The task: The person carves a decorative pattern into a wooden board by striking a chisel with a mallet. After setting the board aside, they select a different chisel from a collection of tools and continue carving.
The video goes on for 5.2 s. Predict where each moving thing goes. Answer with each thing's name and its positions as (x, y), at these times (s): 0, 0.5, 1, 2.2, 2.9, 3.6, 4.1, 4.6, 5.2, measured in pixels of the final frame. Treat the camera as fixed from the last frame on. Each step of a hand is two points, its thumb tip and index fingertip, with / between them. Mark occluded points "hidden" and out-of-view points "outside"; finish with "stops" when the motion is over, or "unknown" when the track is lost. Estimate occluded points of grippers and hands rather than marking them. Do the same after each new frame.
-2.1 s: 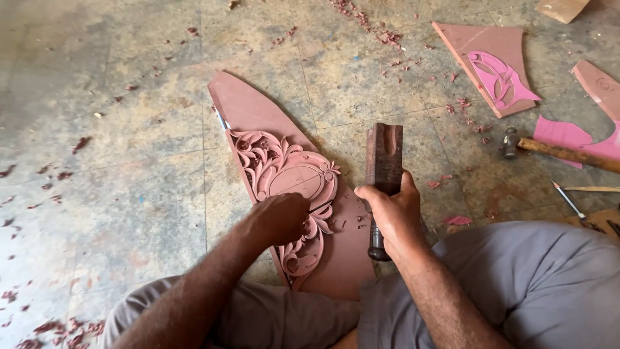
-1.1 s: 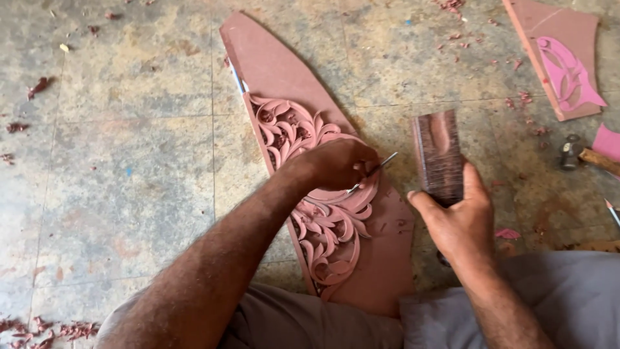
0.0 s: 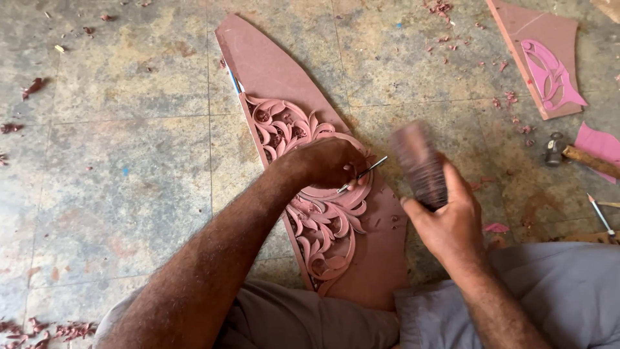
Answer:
dark wooden mallet: (426, 182) (429, 182) (420, 186) (422, 188) (443, 168) (419, 176) (420, 183) (422, 192) (430, 180)
left hand: (359, 176)/(366, 181) (353, 181)/(363, 185) (356, 181)/(362, 184) (342, 181)/(355, 183) (357, 170)/(360, 175) (353, 179)/(360, 181) (353, 181)/(362, 184) (349, 183)/(360, 187) (356, 169)/(363, 172)
right hand: (406, 201)/(433, 154) (406, 199)/(430, 171) (409, 201)/(437, 153) (408, 208)/(425, 169) (412, 180)/(438, 151) (414, 194)/(430, 145) (416, 202)/(436, 153) (418, 211)/(436, 164) (416, 208)/(431, 173)

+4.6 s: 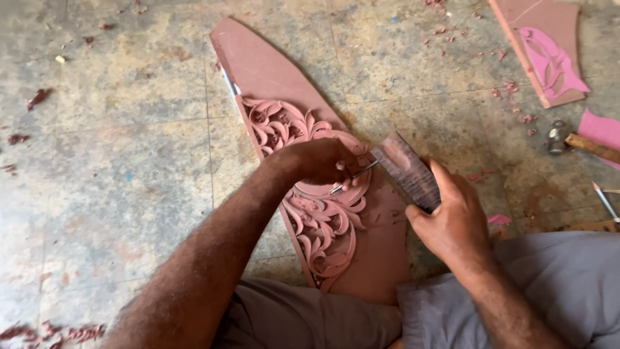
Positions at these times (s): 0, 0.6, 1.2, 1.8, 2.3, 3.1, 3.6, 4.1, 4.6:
dark wooden mallet: (417, 184) (425, 173) (422, 162) (429, 170) (429, 174) (429, 172) (428, 178) (426, 176) (499, 137)
thin steel chisel: (355, 175) (360, 160) (362, 160) (358, 167) (361, 161) (364, 164) (363, 170) (344, 160) hidden
left hand: (345, 178)/(356, 182) (351, 164)/(358, 167) (359, 167)/(362, 166) (353, 174)/(362, 173) (353, 175)/(368, 173) (354, 171)/(363, 172) (356, 177)/(363, 176) (349, 179)/(357, 174) (326, 236)/(320, 233)
right hand: (413, 204)/(430, 156) (411, 201)/(426, 165) (414, 184)/(425, 139) (407, 187)/(433, 139) (409, 196)/(431, 153) (418, 190)/(439, 144) (418, 198)/(444, 151) (406, 197)/(421, 168) (464, 160)/(480, 127)

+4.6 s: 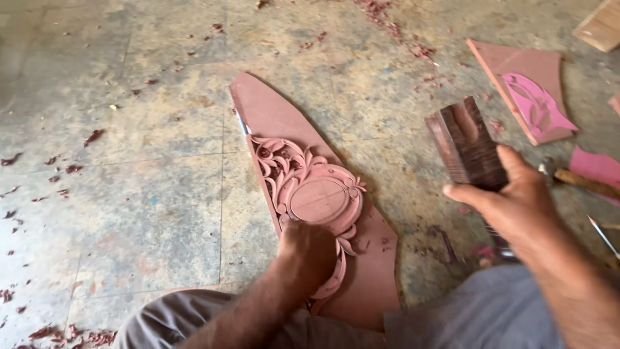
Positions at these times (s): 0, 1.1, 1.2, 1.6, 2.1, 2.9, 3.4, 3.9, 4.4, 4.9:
dark wooden mallet: (477, 170) (471, 195) (471, 197) (464, 185) (450, 191) (453, 168) (467, 181) stops
thin steel chisel: hidden (269, 210) (270, 211) (271, 216) (281, 218) hidden hidden hidden hidden (278, 192)
carved reddish wooden board: (315, 199) (315, 199) (315, 199) (315, 199) (315, 199) (315, 199) (327, 191) (342, 195) (343, 194) (341, 203)
left hand: (325, 260)/(320, 257) (269, 212)/(267, 227) (271, 212)/(266, 226) (273, 217)/(270, 234) (278, 234)/(268, 232) (292, 215)/(283, 219) (290, 202)/(292, 203) (310, 209)/(312, 210) (291, 207)/(295, 207) (280, 189)/(285, 196)

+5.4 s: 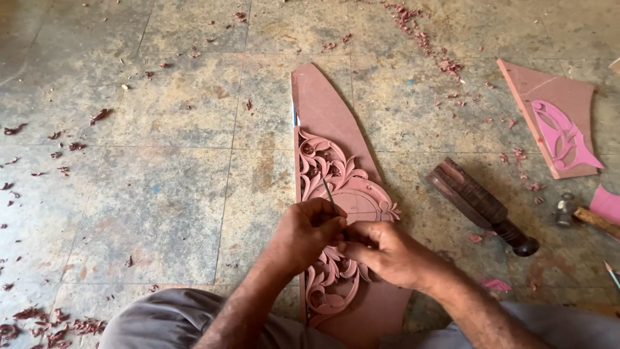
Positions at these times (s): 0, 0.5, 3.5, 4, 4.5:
thin steel chisel: (332, 206) (438, 149) hidden hidden hidden
wide dark chisel: hidden hidden (558, 185) (327, 185) (310, 177)
left hand: (340, 221)/(341, 221) (311, 202)/(312, 198) (370, 190)/(353, 206) (333, 196)/(335, 197) (321, 188)/(316, 185)
right hand: (347, 249)/(343, 252) (436, 184)/(430, 190) (577, 218)/(567, 208) (386, 201)/(387, 203) (457, 213)/(479, 205)

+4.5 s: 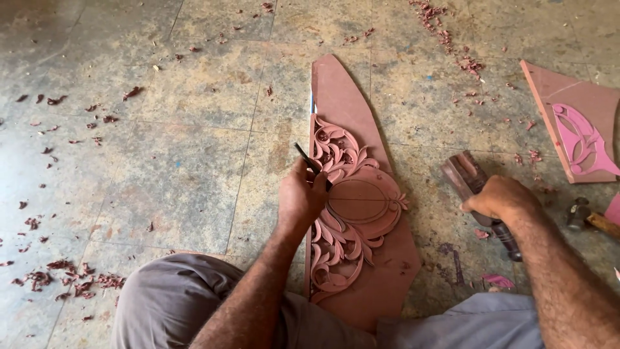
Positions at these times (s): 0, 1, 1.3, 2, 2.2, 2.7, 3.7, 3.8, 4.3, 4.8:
dark wooden mallet: (481, 202) (404, 151) (426, 126) (415, 142) (411, 147) (410, 134) (402, 133) (391, 143) (390, 159) (395, 154)
wide dark chisel: (312, 165) (338, 171) (334, 164) (340, 165) (345, 167) (316, 166) (321, 178) (323, 179) (328, 186) (331, 187)
left hand: (321, 176)/(318, 173) (341, 177)/(340, 173) (339, 174)/(339, 170) (343, 172)/(342, 171) (348, 173)/(345, 168) (326, 176)/(323, 173) (333, 185)/(328, 183) (334, 187)/(327, 185) (336, 191)/(329, 190) (341, 195)/(333, 193)
right hand: (463, 212)/(487, 206) (400, 165)/(391, 123) (399, 148)/(438, 99) (403, 164)/(414, 116) (407, 156)/(406, 121) (399, 159)/(410, 108) (390, 154)/(405, 106) (378, 162)/(403, 111) (394, 158)/(380, 136) (387, 169)/(388, 130)

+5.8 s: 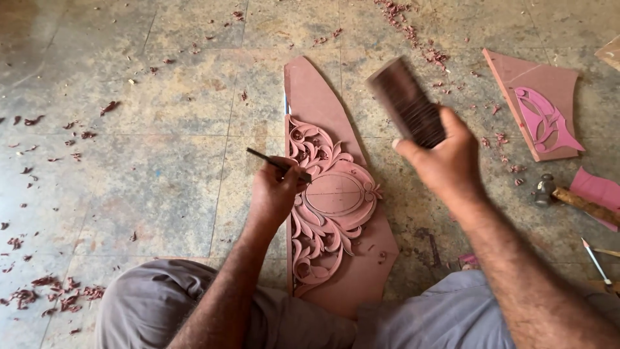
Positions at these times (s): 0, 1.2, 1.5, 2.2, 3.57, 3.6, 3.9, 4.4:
dark wooden mallet: (417, 116) (425, 143) (433, 158) (452, 141) (433, 155) (434, 153) (437, 164) (439, 154)
wide dark chisel: (278, 165) (368, 161) (367, 166) (379, 169) (370, 169) (372, 169) (370, 180) (378, 177)
left hand: (296, 170)/(296, 167) (355, 171)/(368, 162) (357, 170)/(370, 162) (369, 176)/(377, 177) (369, 182)/(368, 186) (371, 181)/(371, 184) (368, 190)/(368, 192) (368, 192)/(375, 184)
right hand: (399, 148)/(415, 120) (422, 172)/(434, 112) (434, 185)/(435, 125) (437, 160)/(481, 104) (428, 177)/(437, 125) (428, 174)/(442, 122) (433, 175)/(438, 121) (432, 164)/(458, 112)

